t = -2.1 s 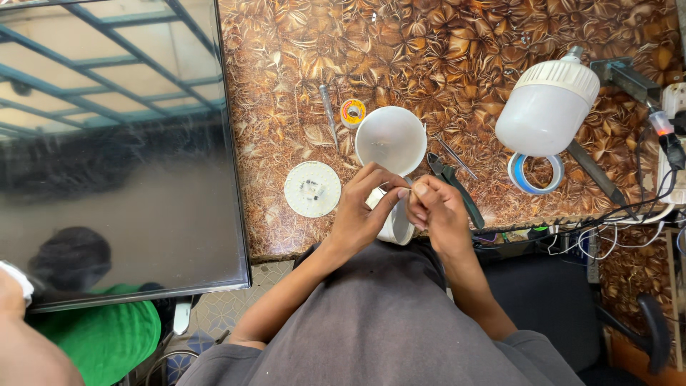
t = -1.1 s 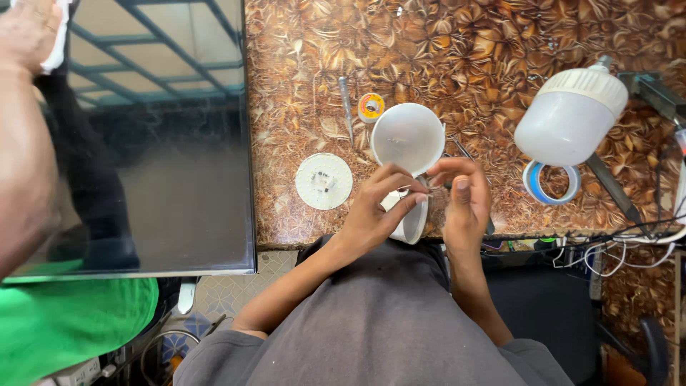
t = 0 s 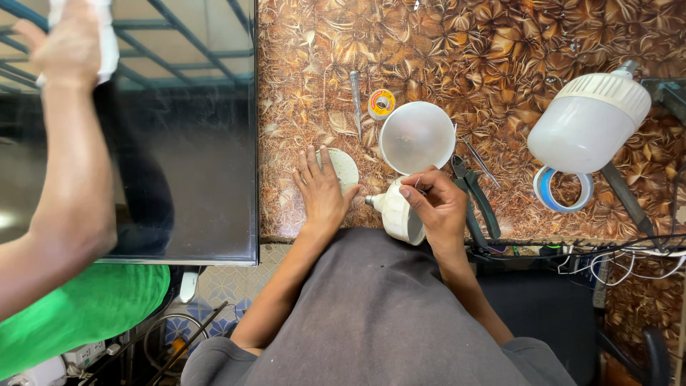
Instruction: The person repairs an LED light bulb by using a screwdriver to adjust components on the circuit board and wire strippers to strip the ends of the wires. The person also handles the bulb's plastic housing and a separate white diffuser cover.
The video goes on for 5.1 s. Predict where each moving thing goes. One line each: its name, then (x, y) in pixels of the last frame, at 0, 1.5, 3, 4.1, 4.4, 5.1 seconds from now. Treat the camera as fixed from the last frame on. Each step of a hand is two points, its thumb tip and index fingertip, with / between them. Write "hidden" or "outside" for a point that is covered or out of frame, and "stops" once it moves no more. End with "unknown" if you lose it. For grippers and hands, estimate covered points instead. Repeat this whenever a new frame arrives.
round white LED circuit board: (337, 172) (355, 212) (324, 216) (353, 193) stops
left hand: (362, 193)/(325, 152) (360, 199)/(341, 195) (305, 199)/(351, 180) (317, 184)/(374, 155) (324, 187)/(376, 157) (326, 187)/(377, 159)
right hand: (402, 192)/(406, 187) (399, 191)/(402, 186) (393, 200)/(394, 195) (377, 202)/(376, 199) (378, 203)/(375, 202) (383, 203)/(378, 201)

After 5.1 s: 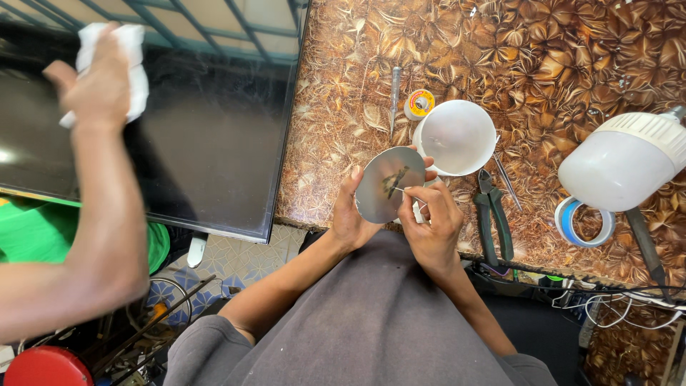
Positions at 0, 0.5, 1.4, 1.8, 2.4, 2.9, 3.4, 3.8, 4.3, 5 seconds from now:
round white LED circuit board: (391, 184) (391, 186) (395, 190) (397, 191) (408, 197) (418, 209) (419, 211) (416, 206) (408, 195) (398, 187)
left hand: (359, 173)/(414, 154) (364, 177)/(414, 159) (374, 194)/(416, 155) (376, 197)/(418, 156) (408, 247)/(415, 159) (448, 268)/(432, 175) (453, 269)/(434, 179) (445, 271)/(427, 170) (426, 249)/(414, 157) (376, 198)/(412, 151)
right hand: (410, 200)/(407, 197) (408, 200)/(406, 198) (405, 201)/(406, 201) (409, 202)/(409, 203) (407, 217)/(416, 205) (415, 247)/(423, 196) (411, 239)/(423, 195) (409, 233)/(424, 193) (412, 215)/(419, 199) (406, 204)/(410, 198)

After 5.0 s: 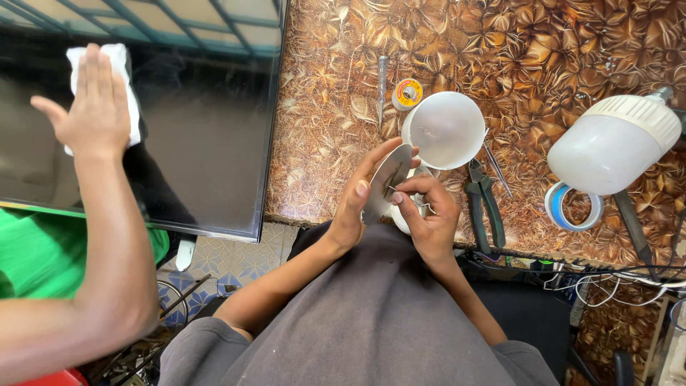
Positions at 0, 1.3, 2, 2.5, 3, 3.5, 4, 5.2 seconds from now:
round white LED circuit board: (388, 183) (357, 156) stops
white bulb housing with wires: (407, 208) (436, 198) (455, 200) (447, 193) stops
green-handled wire cutters: (481, 199) (481, 199) (489, 192) (517, 214) (483, 218) (484, 219) (486, 220) (490, 221)
left hand: (366, 196)/(401, 145) (411, 181)/(408, 147) (477, 200)/(481, 201) (478, 204)/(477, 207) (479, 208)/(477, 217) (481, 213)/(477, 219) (483, 217)/(478, 224) (483, 215)/(483, 231)
right hand: (397, 199)/(401, 193) (478, 204)/(476, 201) (474, 209)/(507, 193) (499, 226)/(495, 205) (472, 221)/(485, 203) (479, 219)/(487, 202) (477, 216)/(489, 206) (488, 208)/(495, 201)

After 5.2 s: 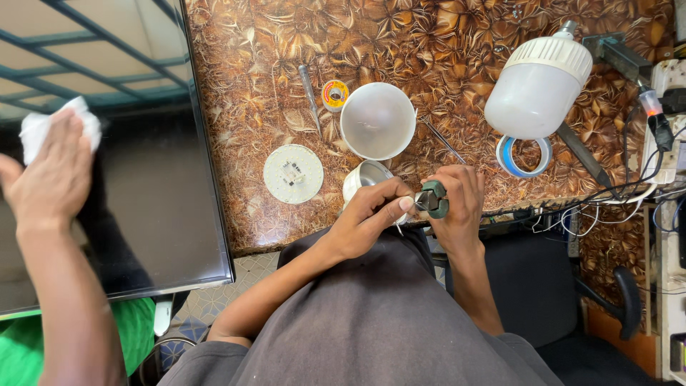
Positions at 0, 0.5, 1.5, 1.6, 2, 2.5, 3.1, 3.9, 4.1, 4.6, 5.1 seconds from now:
left hand: (412, 202)/(419, 216) (401, 207)/(417, 212) (402, 191)/(414, 198) (406, 192)/(417, 194) (408, 196)/(419, 188) (408, 199)/(416, 186) (406, 199)/(413, 204) (404, 198)/(412, 208) (404, 205)/(414, 209) (408, 203)/(418, 203) (402, 195)/(413, 194)
right hand: (430, 187)/(430, 180) (425, 188)/(428, 186) (432, 192)/(429, 175) (438, 191)/(433, 171) (441, 192)/(434, 167) (440, 189)/(433, 169) (441, 188)/(432, 166) (436, 186)/(430, 176) (429, 189)/(421, 180) (406, 196)/(410, 194) (412, 190)/(414, 182)

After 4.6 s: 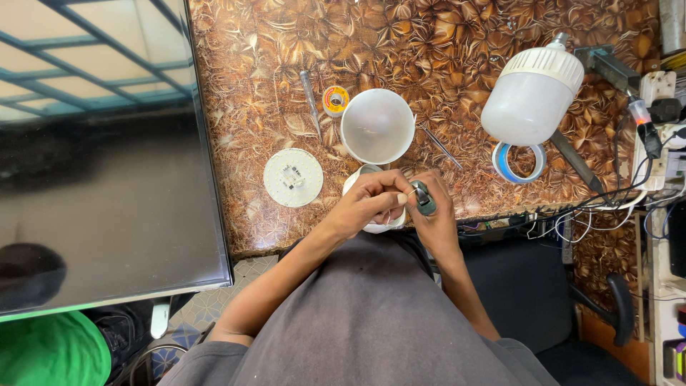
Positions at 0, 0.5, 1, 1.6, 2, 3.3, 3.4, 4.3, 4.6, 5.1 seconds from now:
left hand: (407, 205)/(416, 204) (400, 196)/(411, 195) (403, 189)/(408, 169) (406, 198)/(411, 198) (410, 201)/(413, 203) (406, 200)/(410, 207) (407, 201)/(410, 208) (401, 204)/(411, 204) (400, 197)/(410, 196) (398, 196)/(407, 195)
right hand: (404, 199)/(408, 197) (410, 192)/(413, 185) (424, 195)/(417, 178) (431, 191)/(424, 174) (433, 188)/(425, 178) (428, 185)/(423, 183) (423, 184)/(424, 185) (409, 190)/(415, 195) (407, 199)/(411, 202) (405, 205)/(406, 202)

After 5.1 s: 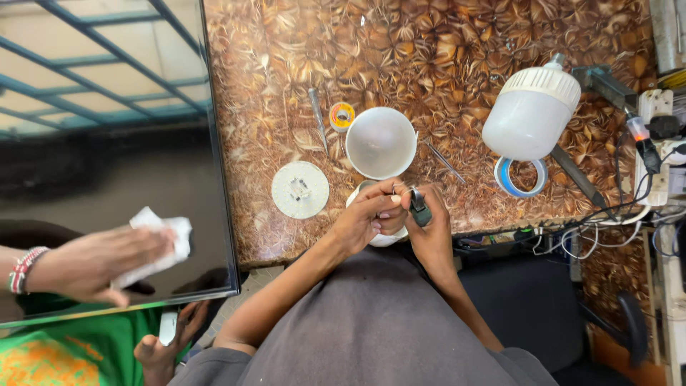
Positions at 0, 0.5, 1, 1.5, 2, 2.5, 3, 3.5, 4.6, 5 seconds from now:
white bulb housing with wires: (376, 212) (363, 210) (358, 211) (355, 210) (350, 206) (349, 206) (353, 205) stops
green-handled wire cutters: (419, 208) (427, 192) (422, 188) (410, 194) stops
left hand: (402, 207)/(410, 206) (401, 205)/(407, 209) (394, 194)/(401, 197) (399, 202)/(401, 208) (407, 218)/(407, 225) (405, 211)/(404, 209) (399, 205)/(396, 208) (404, 216)/(401, 218) (399, 206)/(398, 209) (402, 211)/(403, 208)
right hand: (408, 216)/(409, 213) (410, 208)/(409, 199) (417, 206)/(435, 187) (409, 201)/(429, 181) (402, 223)/(403, 217) (412, 210)/(407, 208) (424, 207)/(421, 208) (400, 218)/(402, 214) (396, 213)/(399, 204) (405, 209)/(405, 203)

